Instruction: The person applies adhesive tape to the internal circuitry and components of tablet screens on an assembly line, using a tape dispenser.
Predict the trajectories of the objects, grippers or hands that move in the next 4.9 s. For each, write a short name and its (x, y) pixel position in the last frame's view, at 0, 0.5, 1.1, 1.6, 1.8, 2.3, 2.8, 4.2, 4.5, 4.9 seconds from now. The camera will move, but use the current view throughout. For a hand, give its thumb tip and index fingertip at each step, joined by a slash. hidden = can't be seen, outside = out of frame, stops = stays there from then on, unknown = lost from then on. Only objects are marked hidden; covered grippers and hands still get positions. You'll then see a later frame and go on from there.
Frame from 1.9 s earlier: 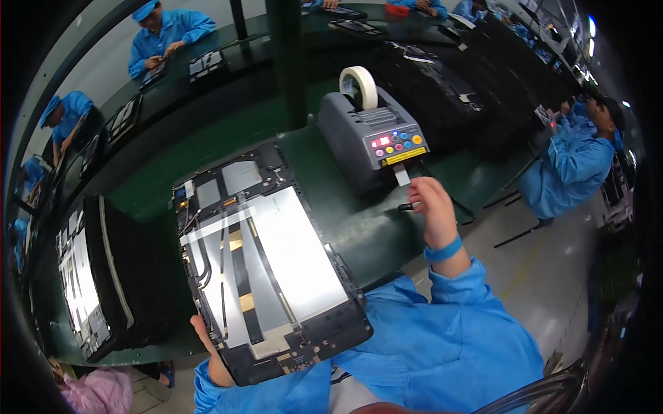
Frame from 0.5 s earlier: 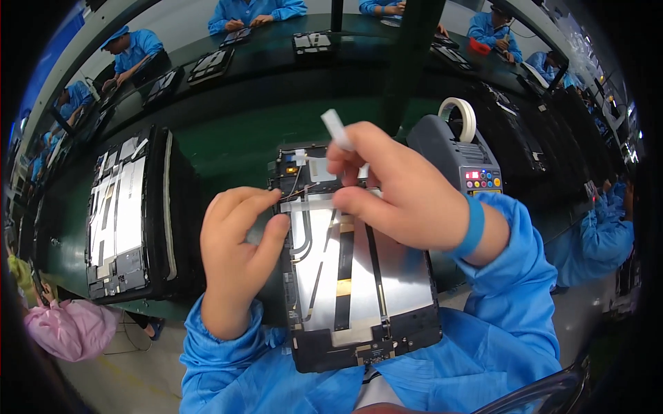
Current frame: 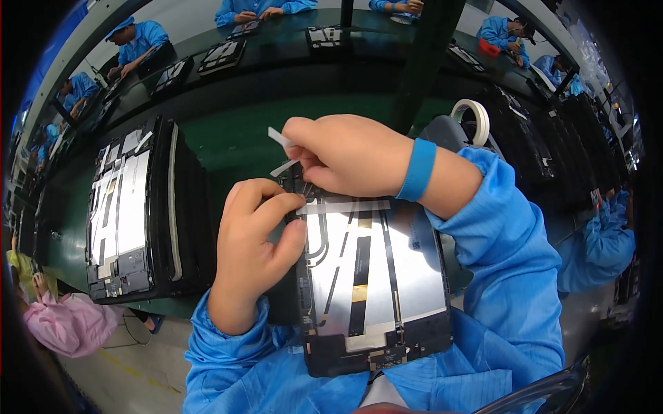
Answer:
short white tape strip: (283, 168) (315, 173) (318, 191) (319, 185) (320, 183) (321, 177) (321, 174) hidden hidden hidden
short white tape strip: (280, 138) (305, 139) (305, 157) (306, 159) (310, 155) (319, 144) (315, 128) (469, 201) (453, 172) (392, 122)
left hand: (297, 228)/(296, 204) (303, 228)/(304, 193) (302, 227)/(303, 194) (309, 228)/(306, 191) (295, 232)/(289, 193) (303, 226)/(303, 193) (306, 222)/(311, 192) (381, 202)/(409, 164) (376, 196)/(398, 178) (371, 196)/(391, 177)
right hand: (308, 168)/(300, 152) (321, 162)/(324, 150) (318, 183)/(332, 168) (325, 187)/(330, 168) (311, 193)/(307, 173) (316, 167)/(321, 164) (321, 167)/(330, 154) (468, 216)/(464, 212) (450, 203)/(448, 182) (393, 166)/(397, 133)

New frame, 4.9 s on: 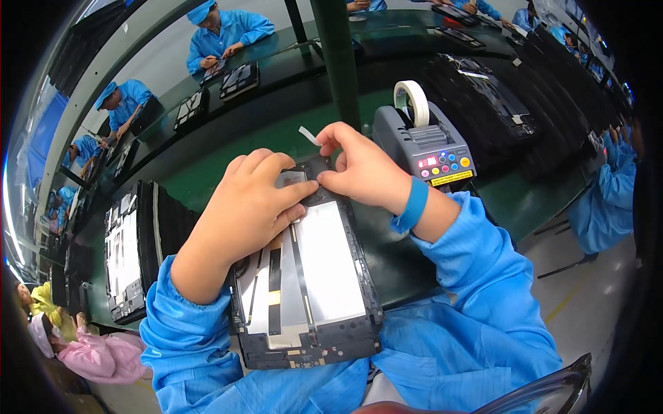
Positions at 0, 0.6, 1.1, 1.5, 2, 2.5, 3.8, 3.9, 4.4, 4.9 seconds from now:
tablet screen assembly with silver back: (300, 264) (300, 264) (300, 264) (300, 264) (293, 268) (104, 256) (120, 247) (117, 247) stops
short white tape strip: hidden hidden hidden hidden (229, 208) hidden (102, 208) (100, 208) hidden hidden
short white tape strip: (309, 136) (321, 141) (322, 188) (327, 186) (319, 187) (104, 165) (120, 195) stops
left hand: (296, 211)/(310, 189) (300, 220)/(310, 186) (304, 196)/(311, 185) (318, 193)/(312, 184) (250, 330)/(228, 257) (48, 316)/(66, 246) (82, 302)/(102, 261) (78, 302)/(98, 260) (95, 323)/(91, 298) (234, 341)/(232, 296)
right hand: (324, 175)/(321, 143) (332, 166)/(334, 145) (324, 180)/(337, 178) (329, 179)/(343, 175) (354, 280)/(362, 214) (108, 259)/(145, 176) (123, 266)/(151, 210) (126, 262)/(144, 211) (129, 283)/(141, 231) (481, 187)/(479, 179)

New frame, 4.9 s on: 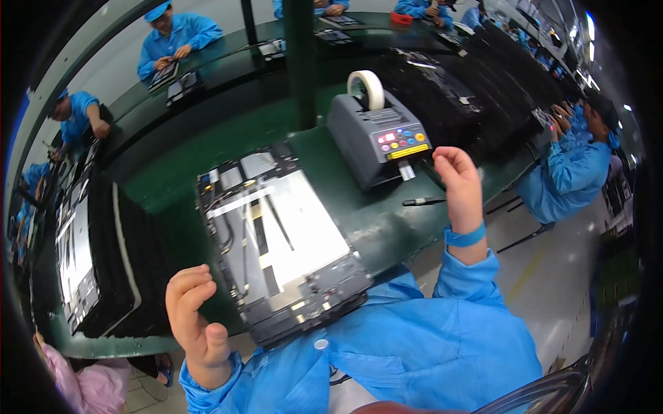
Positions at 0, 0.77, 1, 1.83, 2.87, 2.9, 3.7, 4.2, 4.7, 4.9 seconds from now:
short white tape strip: (404, 173) (319, 248) (283, 278) (197, 175) (224, 175) (227, 181) (233, 190) (232, 182) (222, 184) (222, 184)
short white tape strip: (410, 172) (325, 228) (278, 257) (188, 160) (214, 158) (212, 165) (220, 171) (213, 142) (234, 208) (252, 252)
left hand: (226, 332)/(213, 286) (307, 306)/(288, 277) (273, 297)/(263, 294) (217, 224)/(216, 209) (226, 218)/(228, 197) (224, 219)/(226, 197) (223, 224)/(224, 202) (220, 224)/(222, 201) (228, 239)/(214, 220) (260, 265)/(248, 260)
right hand: (437, 157)/(434, 151) (333, 283)/(333, 274) (300, 282)/(295, 263) (217, 175)/(202, 163) (238, 175)/(232, 163) (235, 176)/(230, 165) (227, 180)/(235, 179) (235, 179)/(233, 162) (255, 236)/(240, 222) (277, 265)/(271, 247)

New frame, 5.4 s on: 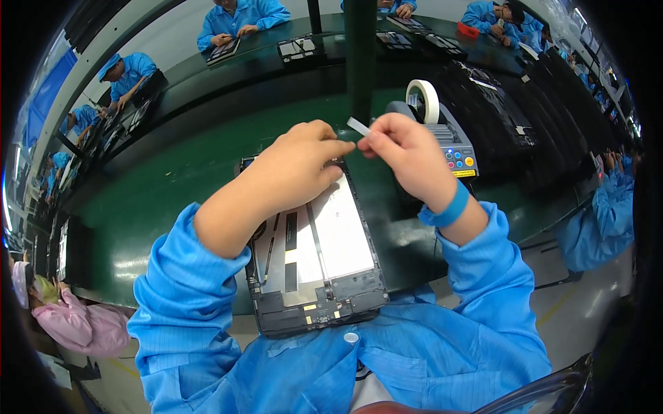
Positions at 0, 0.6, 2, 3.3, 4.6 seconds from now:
tablet screen assembly with silver back: (313, 238) (313, 238) (291, 237) (193, 232) (193, 232)
short white tape strip: hidden hidden (240, 177) hidden (173, 205)
short white tape strip: (359, 127) (327, 129) (310, 160) hidden (207, 194)
short white tape strip: (446, 195) (446, 195) (446, 195) (338, 264) (234, 191)
short white tape strip: (452, 194) (452, 194) (452, 194) (350, 262) (227, 173)
left hand: (333, 171)/(340, 154) (313, 180)/(323, 164) (212, 230)/(228, 212) (247, 295)/(239, 254) (247, 232)/(242, 218)
right hand: (366, 138)/(367, 141) (331, 162)/(333, 137) (319, 264)/(345, 194) (350, 276)/(347, 279) (253, 197)/(248, 183)

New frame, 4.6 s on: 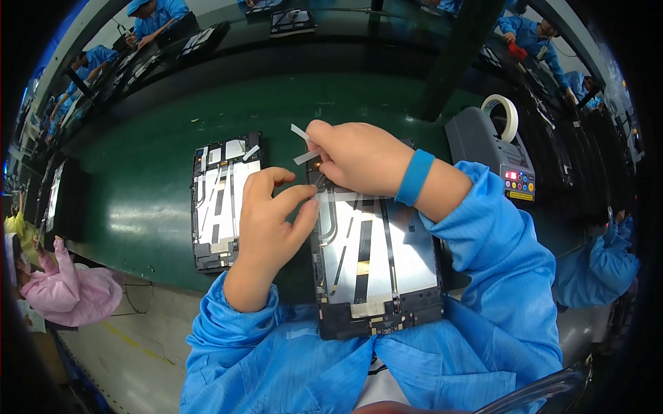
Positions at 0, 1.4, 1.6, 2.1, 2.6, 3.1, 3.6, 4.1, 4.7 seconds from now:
short white tape strip: (307, 156) (330, 173) (330, 167) (335, 167) (341, 166) hidden hidden hidden hidden
short white tape strip: (299, 132) (331, 144) (329, 142) (320, 148) (371, 257) (440, 172) (410, 117) (402, 125) (394, 172)
left hand: (311, 208)/(309, 191) (314, 206)/(318, 184) (313, 205)/(319, 184) (309, 203)/(318, 181) (363, 264)/(353, 253) (422, 190)/(425, 170) (385, 186)/(391, 170) (382, 181)/(390, 168) (382, 168)/(393, 162)
right hand: (325, 168)/(321, 150) (333, 161)/(338, 162) (335, 159)/(341, 159) (348, 173)/(332, 165) (371, 270)/(363, 255) (449, 185)/(446, 184) (403, 152)/(408, 131) (408, 161)/(408, 141) (401, 168)/(408, 169)

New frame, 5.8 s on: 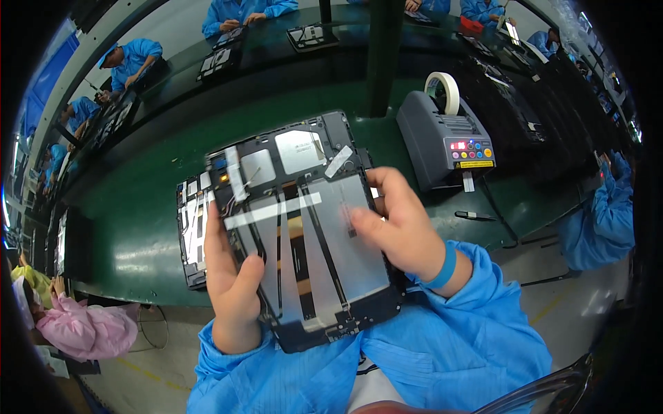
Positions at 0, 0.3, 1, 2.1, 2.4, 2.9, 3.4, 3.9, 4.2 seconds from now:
tablet screen assembly with silver back: (302, 233) (278, 238) (216, 246) (194, 216) stops
short white tape strip: (235, 174) (197, 201) (140, 204) (172, 183) stops
short white tape strip: (338, 161) (330, 184) (237, 172) (210, 172) stops
short white tape strip: (466, 183) (466, 183) (466, 183) (466, 183) (466, 183) (453, 199) (331, 259) (289, 196) (273, 171)
short white tape strip: (471, 183) (471, 183) (471, 183) (471, 183) (471, 183) (457, 196) (341, 250) (312, 161) (281, 155)
left hand: (256, 257)/(217, 202) (241, 296)/(183, 227) (167, 278)/(141, 228) (174, 239)/(165, 209) (242, 284)/(256, 256) (234, 274)/(239, 245) (323, 275)/(314, 271) (280, 219)/(277, 201) (289, 215)/(287, 199)
right hand: (350, 214)/(361, 173) (329, 157)/(344, 129) (338, 170)/(317, 147) (443, 208)/(440, 200) (479, 179)/(473, 184) (449, 208)/(442, 216) (339, 268)/(339, 251) (317, 192)/(320, 178) (301, 183)/(295, 168)

